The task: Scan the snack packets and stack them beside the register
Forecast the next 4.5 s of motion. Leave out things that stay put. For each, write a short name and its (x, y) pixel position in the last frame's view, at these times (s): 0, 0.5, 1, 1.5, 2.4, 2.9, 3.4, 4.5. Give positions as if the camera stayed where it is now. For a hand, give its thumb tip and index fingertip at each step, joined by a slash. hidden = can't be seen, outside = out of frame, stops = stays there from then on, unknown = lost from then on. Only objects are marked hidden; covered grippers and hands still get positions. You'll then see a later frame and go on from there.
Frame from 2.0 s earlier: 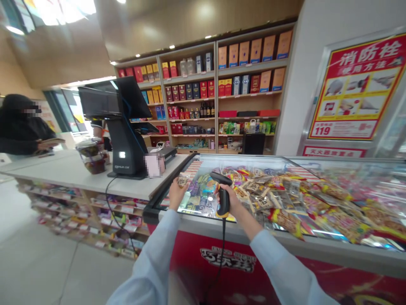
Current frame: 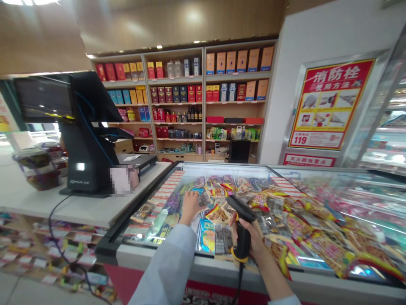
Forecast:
black and yellow barcode scanner: (243, 224) (245, 228) (247, 231) (248, 232) (218, 213) (176, 216) (177, 216) (261, 201)
clear packet of gray snacks: (202, 199) (201, 191) (198, 187) (199, 187) (154, 188) (143, 208) (140, 210) (131, 224)
left hand: (205, 206)/(199, 197) (204, 195)/(200, 188) (200, 192)/(194, 184) (200, 193)/(196, 185) (156, 193)/(147, 181) (141, 209)/(140, 206) (138, 212)/(138, 203) (202, 192)/(202, 181)
right hand: (238, 219)/(234, 219) (243, 221)/(236, 224) (246, 226)/(238, 229) (245, 226)/(239, 230) (215, 207)/(209, 208) (174, 208)/(170, 214) (175, 208)/(171, 214) (260, 195)/(254, 196)

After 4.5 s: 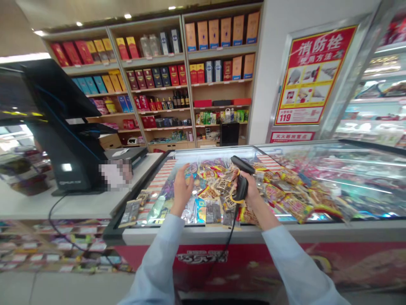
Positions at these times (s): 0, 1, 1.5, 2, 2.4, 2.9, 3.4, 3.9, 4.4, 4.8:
black and yellow barcode scanner: (242, 177) (259, 188) (245, 184) (237, 188) (235, 192) (234, 192) (221, 189) (180, 198) (174, 203) (175, 206)
tan-edged clear snack packet: hidden (219, 182) (191, 173) (189, 173) (189, 172) (189, 173) (174, 171) (138, 195) (133, 207) (137, 208)
left hand: (192, 176)/(190, 166) (215, 183)/(217, 178) (196, 175)/(192, 173) (195, 177)/(181, 171) (193, 177)/(180, 170) (193, 176)/(180, 170) (179, 175)/(165, 167) (138, 200)/(131, 191) (131, 207)/(126, 201) (134, 208)/(133, 204)
right hand: (240, 172)/(236, 173) (258, 182)/(253, 183) (243, 179)/(238, 181) (233, 185)/(231, 189) (229, 188)/(227, 193) (228, 188)/(228, 193) (216, 183)/(215, 186) (175, 194)/(174, 198) (170, 198)/(169, 203) (172, 199)/(170, 206)

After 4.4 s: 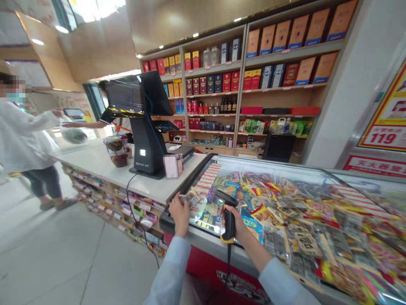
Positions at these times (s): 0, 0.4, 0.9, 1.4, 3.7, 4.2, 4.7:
black and yellow barcode scanner: (228, 213) (229, 217) (230, 218) (274, 207) (335, 229) (332, 227) (311, 219)
tan-edged clear snack packet: (185, 201) (187, 203) (185, 204) (188, 208) stops
tan snack packet with black lettering: hidden hidden hidden hidden (250, 181) (246, 174) (242, 165)
left hand: (183, 200)/(179, 193) (185, 202)/(184, 197) (183, 202)/(184, 198) (211, 190)/(212, 185) (244, 186)/(245, 180) unknown
right hand: (225, 206)/(223, 211) (227, 208)/(222, 214) (228, 208)/(223, 213) (271, 201)/(267, 202) (325, 217)/(318, 221) (322, 216)/(316, 221) (301, 209)/(295, 215)

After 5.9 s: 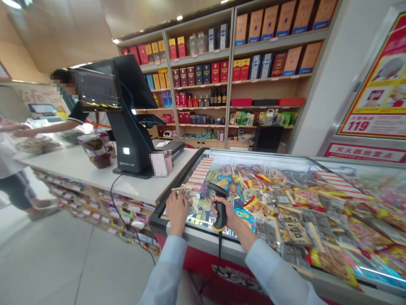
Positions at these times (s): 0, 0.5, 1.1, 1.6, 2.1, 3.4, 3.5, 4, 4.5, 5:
black and yellow barcode scanner: (219, 203) (220, 203) (288, 187) (328, 207) (328, 215) (329, 211) (323, 215) (314, 217) (315, 218) (313, 213)
yellow and red snack packet: hidden hidden hidden (262, 206) (258, 201) (245, 181) (243, 180) (241, 180) (241, 180) (228, 178)
left hand: (184, 197)/(182, 190) (185, 197)/(182, 190) (213, 183)/(213, 170) (255, 193)/(247, 175) (262, 204)/(250, 192) (245, 182)/(237, 186) (245, 183)/(237, 187) (244, 184)/(235, 189) (244, 184)/(236, 188) (233, 184)/(223, 187)
right hand: (216, 197)/(213, 203) (216, 197)/(214, 201) (283, 182)/(280, 185) (323, 201)/(317, 203) (323, 207)/(318, 212) (322, 203)/(318, 204) (312, 206)/(308, 207) (306, 210)/(303, 211) (307, 211)/(302, 210) (305, 207)/(306, 208)

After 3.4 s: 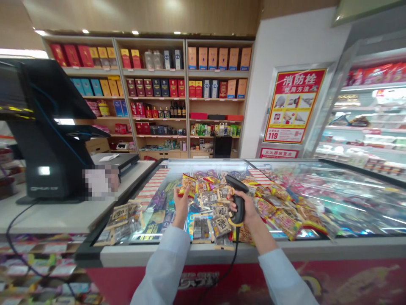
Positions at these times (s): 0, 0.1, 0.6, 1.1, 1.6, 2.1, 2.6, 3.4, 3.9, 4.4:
black and yellow barcode scanner: (238, 197) (235, 201) (231, 204) (232, 204) (229, 201) (181, 207) (168, 218) (168, 224) (169, 223) (192, 207)
yellow and red snack packet: (188, 186) (187, 185) (185, 186) (185, 185) (172, 185) (124, 199) (120, 209) (125, 210) (127, 210) (121, 212)
left hand: (188, 187)/(183, 191) (187, 187)/(182, 192) (186, 188)/(181, 194) (186, 188)/(181, 193) (175, 190)/(167, 194) (126, 201)/(114, 208) (121, 209)/(107, 207) (117, 213)/(110, 214) (115, 213)/(108, 215) (137, 200)/(128, 196)
right hand: (234, 192)/(233, 194) (229, 195)/(228, 197) (226, 200)/(225, 201) (228, 200)/(225, 201) (224, 197)/(226, 198) (177, 204)/(176, 206) (164, 216)/(165, 218) (164, 219)/(163, 223) (165, 218)/(164, 222) (188, 204)/(188, 206)

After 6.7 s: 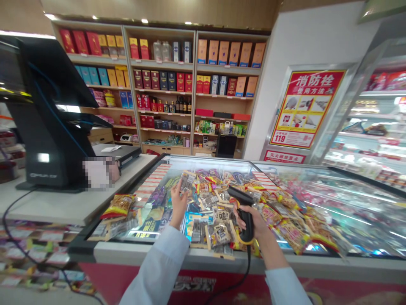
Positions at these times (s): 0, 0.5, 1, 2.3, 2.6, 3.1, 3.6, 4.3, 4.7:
black and yellow barcode scanner: (244, 211) (240, 214) (240, 217) (176, 212) (174, 216) (174, 217) (174, 218) (231, 205) (259, 211)
small clear snack packet: (187, 182) (190, 179) (190, 179) (127, 199) (135, 192) (156, 200) stops
left hand: (187, 191)/(181, 180) (191, 192)/(186, 179) (192, 192)/(186, 179) (126, 204)/(122, 194) (136, 202)/(129, 191) (123, 203)/(116, 196) (125, 207)/(123, 201) (179, 191)/(178, 182) (206, 197)/(207, 190)
right hand: (240, 208)/(238, 213) (234, 209)/(232, 217) (233, 212)/(231, 222) (172, 206)/(172, 208) (170, 209)/(170, 213) (171, 212)/(170, 214) (171, 211)/(169, 215) (227, 200)/(227, 201) (253, 205)/(254, 207)

